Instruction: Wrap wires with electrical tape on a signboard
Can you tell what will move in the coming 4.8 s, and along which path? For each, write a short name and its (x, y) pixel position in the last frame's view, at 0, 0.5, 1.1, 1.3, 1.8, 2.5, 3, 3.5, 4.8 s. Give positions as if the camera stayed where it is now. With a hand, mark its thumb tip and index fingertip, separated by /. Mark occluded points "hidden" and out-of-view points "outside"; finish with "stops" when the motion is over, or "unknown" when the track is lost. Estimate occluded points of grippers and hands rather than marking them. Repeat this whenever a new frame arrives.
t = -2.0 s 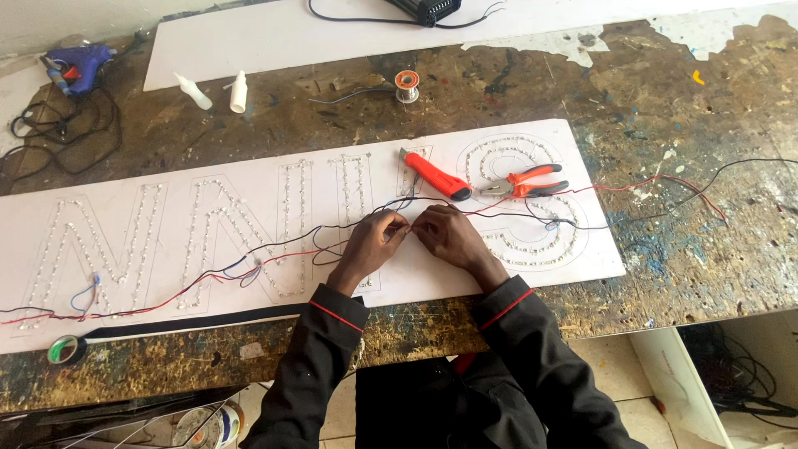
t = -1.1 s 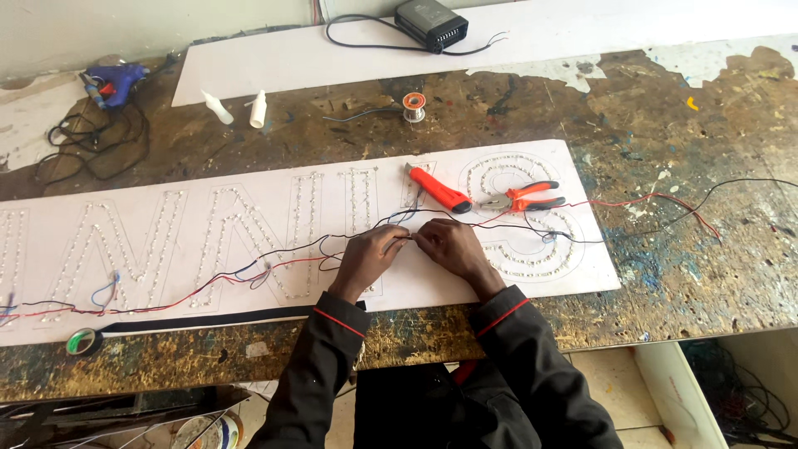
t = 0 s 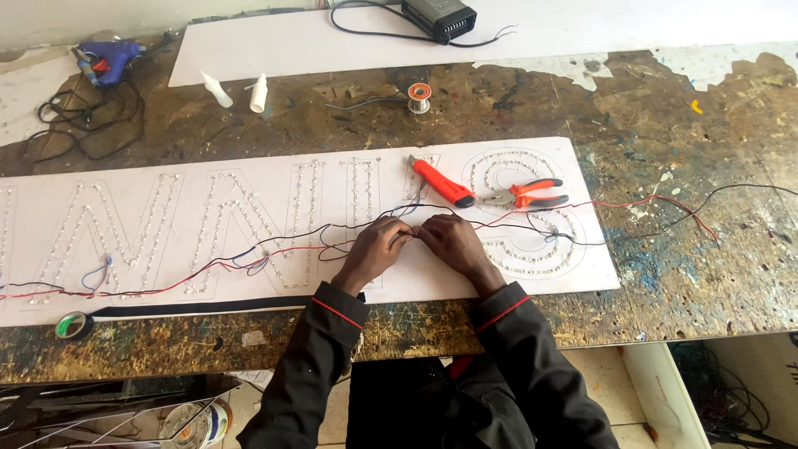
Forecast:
white LED signboard: (309, 229) (309, 229) (309, 229) (309, 229) (295, 236) (293, 238) (346, 252) (359, 239) (356, 232)
red and black wires: (405, 224) (395, 236) (405, 186) stops
left hand: (411, 237)/(412, 234) (407, 237)/(412, 232) (381, 306)/(386, 285) (386, 308)/(390, 280) (401, 307)/(404, 280) (403, 312)/(408, 287) (466, 330)/(466, 306) (494, 331)/(500, 312) (457, 317)/(453, 311)
right hand: (417, 232)/(421, 236) (415, 239)/(417, 232) (397, 303)/(400, 258) (398, 312)/(396, 256) (402, 309)/(399, 259) (407, 313)/(403, 264) (467, 332)/(463, 282) (515, 292)/(501, 281) (475, 277)/(469, 277)

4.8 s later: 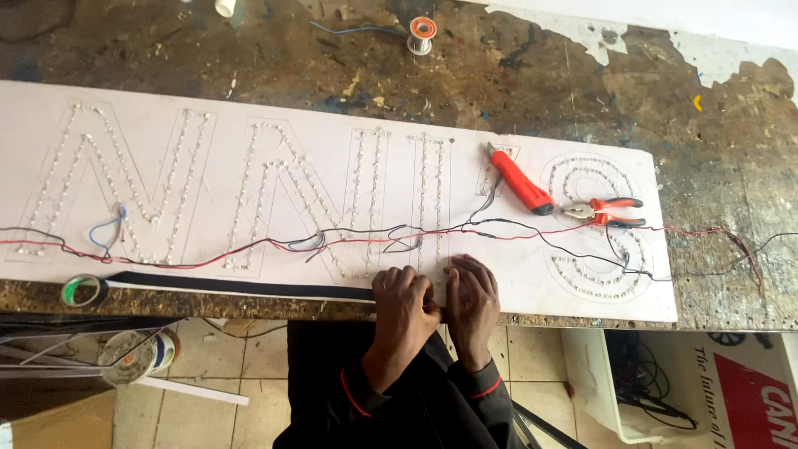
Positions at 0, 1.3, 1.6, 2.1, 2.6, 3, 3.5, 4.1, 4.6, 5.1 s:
white LED signboard: (334, 206) (334, 206) (338, 220) (339, 175) (334, 131) (340, 106) (343, 96) stops
piece of black electrical tape: (395, 300) (395, 300) (395, 300) (395, 300) (395, 300) (395, 300) hidden hidden hidden (501, 89)
left hand: (428, 304)/(426, 299) (424, 302)/(415, 305) (388, 327)/(385, 293) (397, 259)/(405, 236) (412, 204)/(420, 186) (433, 176)/(431, 149) (476, 169)/(468, 165) (473, 162)/(468, 165) (467, 160)/(463, 162) (475, 159)/(468, 161)
right hand: (455, 271)/(448, 269) (433, 285)/(431, 274) (423, 321)/(431, 280) (441, 261)/(453, 220) (456, 209)/(463, 169) (471, 174)/(478, 136) (500, 110)/(495, 118) (483, 119)/(483, 125) stops

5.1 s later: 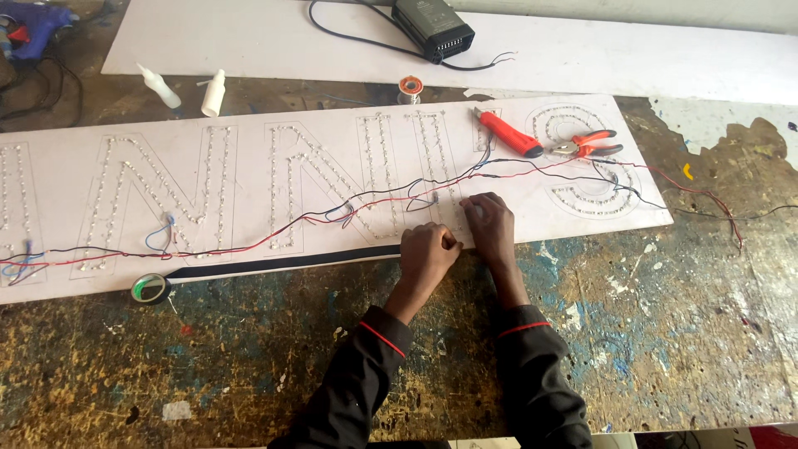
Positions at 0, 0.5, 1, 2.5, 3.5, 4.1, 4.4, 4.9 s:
piece of black electrical tape: (449, 243) (434, 243) (443, 237) (329, 238) (387, 181) (439, 135) (437, 146) (472, 162)
left hand: (458, 242)/(451, 243) (457, 245)/(452, 248) (448, 236)/(445, 239) (420, 210)/(426, 208) (419, 191)/(412, 178) (415, 185)/(415, 192) (411, 191)/(413, 196) (420, 192)/(422, 189)
right hand: (465, 200)/(463, 204) (466, 200)/(464, 204) (465, 200)/(463, 203) (434, 214)/(426, 222) (447, 173)/(422, 198) (433, 183)/(423, 190) (429, 184)/(421, 193) (437, 180)/(428, 193)

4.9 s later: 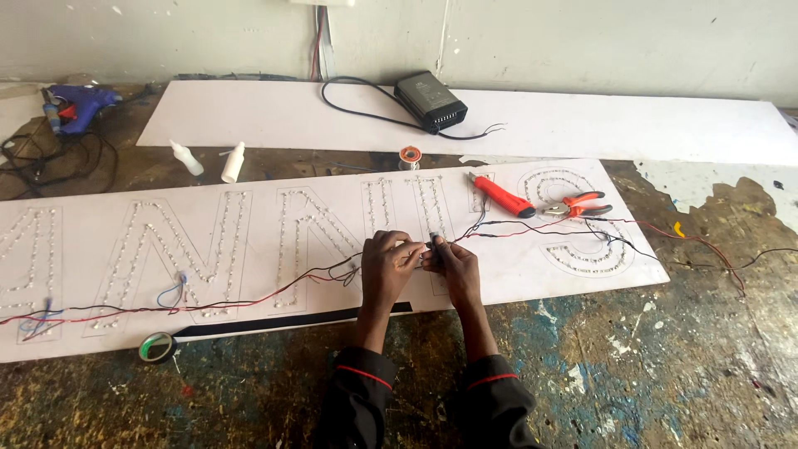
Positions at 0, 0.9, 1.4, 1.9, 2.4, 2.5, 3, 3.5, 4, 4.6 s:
piece of black electrical tape: (435, 244) (431, 245) (434, 242) (445, 240) (427, 250) (423, 253) (420, 251) (421, 247) (421, 250) (419, 254)
right hand: (436, 237)/(428, 249) (435, 238)/(426, 247) (438, 237)/(429, 246) (449, 232)/(439, 244) (426, 246)/(421, 250) (423, 250)/(420, 251) (424, 249)/(421, 251) (423, 247)/(420, 248) (424, 247)/(423, 249) (428, 256)/(429, 281)

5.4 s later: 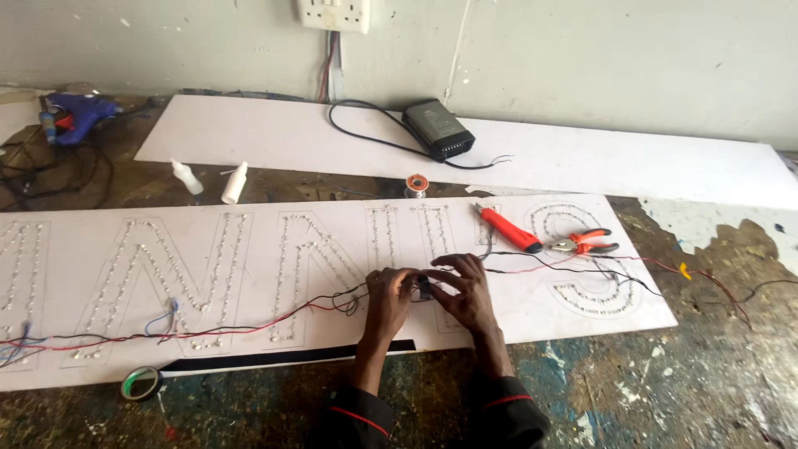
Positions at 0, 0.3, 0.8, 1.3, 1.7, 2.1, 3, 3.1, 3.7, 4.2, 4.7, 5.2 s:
red and black wires: (418, 279) (424, 280) (426, 278) (429, 280) (430, 282) (435, 283) (427, 287) (427, 287) (426, 282) (430, 282) (432, 281) (439, 282)
piece of black electrical tape: (423, 286) (427, 285) (433, 275) (433, 272) (431, 273) (436, 273) (431, 289) (432, 289) (434, 282) (437, 275) stops
left hand: (412, 279)/(420, 275) (412, 280)/(422, 276) (426, 287)/(426, 274) (428, 288)/(431, 282) (426, 293)/(431, 284) (437, 289)/(438, 288) (421, 281)/(428, 290) (422, 282)/(427, 290) (418, 279)/(424, 279) (432, 288)/(424, 286) (430, 287)/(431, 282) (435, 289)/(439, 285)
right hand: (429, 283)/(425, 277) (427, 282)/(425, 281) (434, 270)/(432, 272) (433, 269)/(432, 271) (435, 270)/(434, 269) (435, 268)/(436, 265) (449, 292)/(432, 278) (448, 284)/(431, 279) (432, 282)/(427, 278) (437, 265)/(436, 266) stops

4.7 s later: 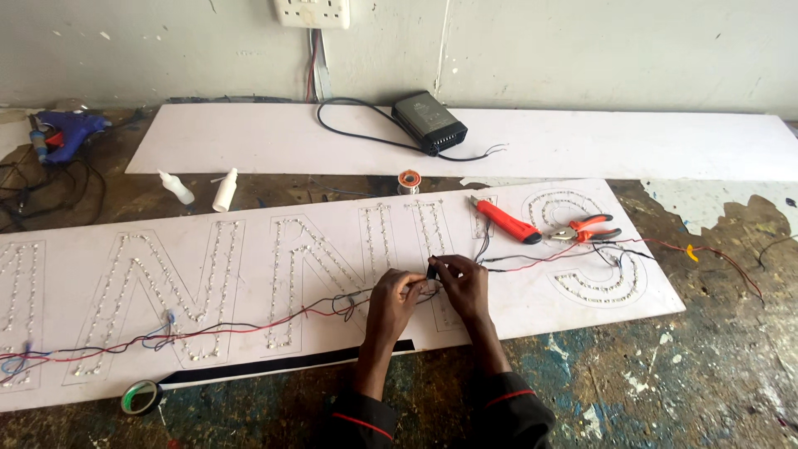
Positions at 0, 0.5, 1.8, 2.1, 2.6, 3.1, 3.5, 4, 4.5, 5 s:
right hand: (431, 260)/(432, 261) (434, 261)/(436, 261) (429, 287)/(425, 276) (424, 288)/(426, 289) (423, 270)/(428, 271) (423, 266)/(426, 267) (425, 268)/(430, 265) (425, 264)/(430, 262) (425, 263)/(429, 260) (433, 279)/(432, 278)

